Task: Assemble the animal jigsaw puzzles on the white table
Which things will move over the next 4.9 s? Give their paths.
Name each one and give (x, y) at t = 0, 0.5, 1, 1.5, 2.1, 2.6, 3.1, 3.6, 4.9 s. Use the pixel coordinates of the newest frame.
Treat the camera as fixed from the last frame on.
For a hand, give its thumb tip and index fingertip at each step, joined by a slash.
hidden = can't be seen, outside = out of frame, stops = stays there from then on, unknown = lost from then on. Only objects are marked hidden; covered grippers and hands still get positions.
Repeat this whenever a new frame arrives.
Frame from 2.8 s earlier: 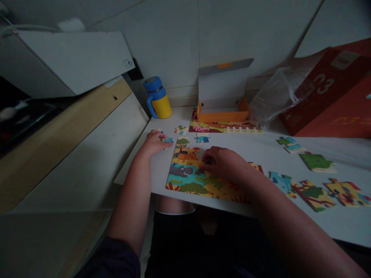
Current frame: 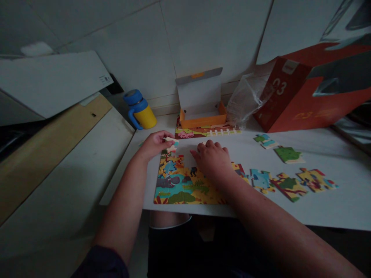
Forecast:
cream puzzle piece with foliage: (172, 143) (176, 149) (177, 150) (177, 151) (178, 152) (178, 152) (178, 152) hidden hidden
cream puzzle piece with turquoise cloud: hidden (143, 146) (143, 146) (143, 146) (143, 146) (145, 144) (148, 142) (185, 149) (184, 150)
left hand: (176, 143)/(173, 138) (177, 147)/(175, 144) (177, 145)/(178, 143) (178, 151)/(178, 146) (174, 153)/(173, 147) (152, 143)/(147, 141) (155, 139)/(149, 138) (182, 150)/(187, 143) (179, 149)/(182, 148)
right hand: (193, 151)/(200, 149) (194, 152)/(202, 151) (194, 152)/(202, 151) (194, 152)/(202, 152) (195, 153)/(203, 151) (195, 153)/(202, 151) (196, 152)/(203, 151) (193, 151)/(193, 145) (189, 155)/(192, 142)

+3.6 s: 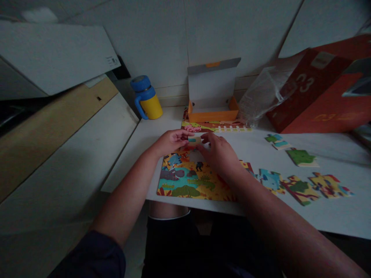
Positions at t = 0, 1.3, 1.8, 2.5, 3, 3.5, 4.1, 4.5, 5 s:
blue elephant head puzzle piece: hidden hidden hidden (217, 144) (215, 143) (195, 152) (212, 143) (206, 143) (203, 143)
left hand: (188, 143)/(194, 137) (185, 143)/(188, 141) (187, 144)/(188, 144) (187, 145)/(186, 145) (187, 144)/(186, 144) (185, 143)/(186, 144) (186, 144)/(185, 144) (186, 144)/(185, 145) (182, 142)/(182, 143)
right hand: (200, 145)/(201, 139) (194, 149)/(199, 137) (194, 149)/(196, 145) (216, 147)/(225, 141) (216, 147)/(222, 138) (200, 150)/(198, 146) (218, 137)/(216, 136) (213, 138)/(212, 134) (208, 142)/(211, 136)

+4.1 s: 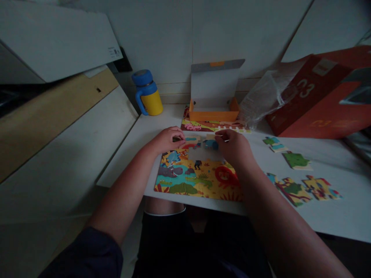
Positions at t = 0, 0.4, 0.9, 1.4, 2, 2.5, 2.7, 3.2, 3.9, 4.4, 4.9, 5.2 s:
blue and orange puzzle piece: (173, 158) (173, 158) (173, 158) (173, 158) (173, 157) (186, 145) (194, 138) (195, 148) (196, 151) (206, 148) (208, 152) (207, 152)
blue elephant head puzzle piece: (211, 142) (205, 142) (203, 142) (205, 142) (206, 142) hidden hidden hidden hidden (204, 143) stops
left hand: (185, 141)/(185, 142) (186, 142)/(185, 143) (182, 139)/(181, 140) (175, 143)/(172, 144) (175, 163)/(171, 153) (190, 141)/(181, 139) (196, 139)/(189, 137) (185, 137)/(182, 138) (186, 144)/(186, 144) stops
right hand: (218, 137)/(216, 135) (213, 137)/(211, 133) (207, 141)/(211, 135) (203, 142)/(207, 137) (205, 141)/(208, 136) (194, 142)/(194, 139) (196, 141)/(197, 137) (198, 146)/(196, 142) (199, 148)/(198, 145) (212, 143)/(209, 141) (210, 150)/(211, 149) (210, 150)/(211, 150)

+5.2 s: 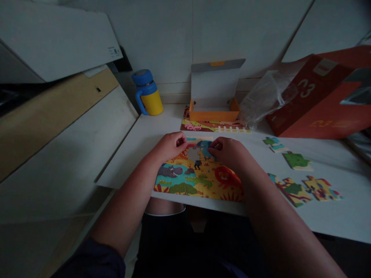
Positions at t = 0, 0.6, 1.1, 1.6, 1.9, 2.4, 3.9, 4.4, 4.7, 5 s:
green, blue and cream puzzle piece: (275, 144) (275, 144) (275, 144) (275, 144) (275, 144) (267, 141) (220, 145) (219, 140) stops
right hand: (210, 150)/(212, 150) (203, 157)/(207, 147) (204, 156)/(208, 147) (207, 155)/(208, 148) (207, 152)/(208, 148) (266, 143)/(269, 136) (217, 143)/(216, 141) (220, 139)/(219, 136) (225, 137)/(221, 133) (222, 137)/(218, 132)

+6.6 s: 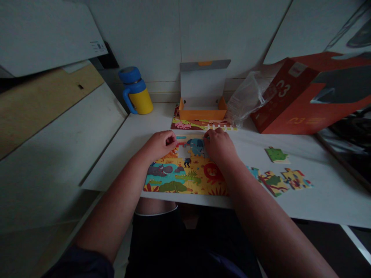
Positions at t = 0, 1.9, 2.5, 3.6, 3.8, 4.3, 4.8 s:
blue elephant body puzzle piece: (254, 173) (230, 148) (210, 150) stops
right hand: (207, 138)/(206, 137) (229, 152)/(229, 146) (212, 149)/(207, 143) (224, 146)/(221, 143) (263, 154)/(263, 150) (266, 186)/(273, 180) (267, 183)/(270, 173)

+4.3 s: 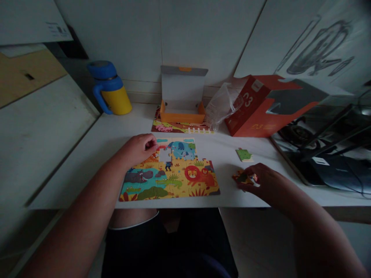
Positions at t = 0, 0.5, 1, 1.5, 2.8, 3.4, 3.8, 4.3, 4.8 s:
yellow puzzle piece with tree: (245, 178) (241, 175) (216, 153) (204, 152) (202, 154) stops
green treetop puzzle piece: (244, 154) (244, 154) (244, 154) (244, 154) (244, 154) (244, 154) (244, 151) (243, 148) (225, 144)
right hand: (237, 183)/(242, 177) (237, 180)/(240, 172) (216, 149)/(218, 146) (205, 150)/(206, 148) (202, 157)/(200, 149) (206, 151)/(205, 146) (232, 146)/(239, 143) (235, 147)/(244, 146) (223, 145)/(231, 142)

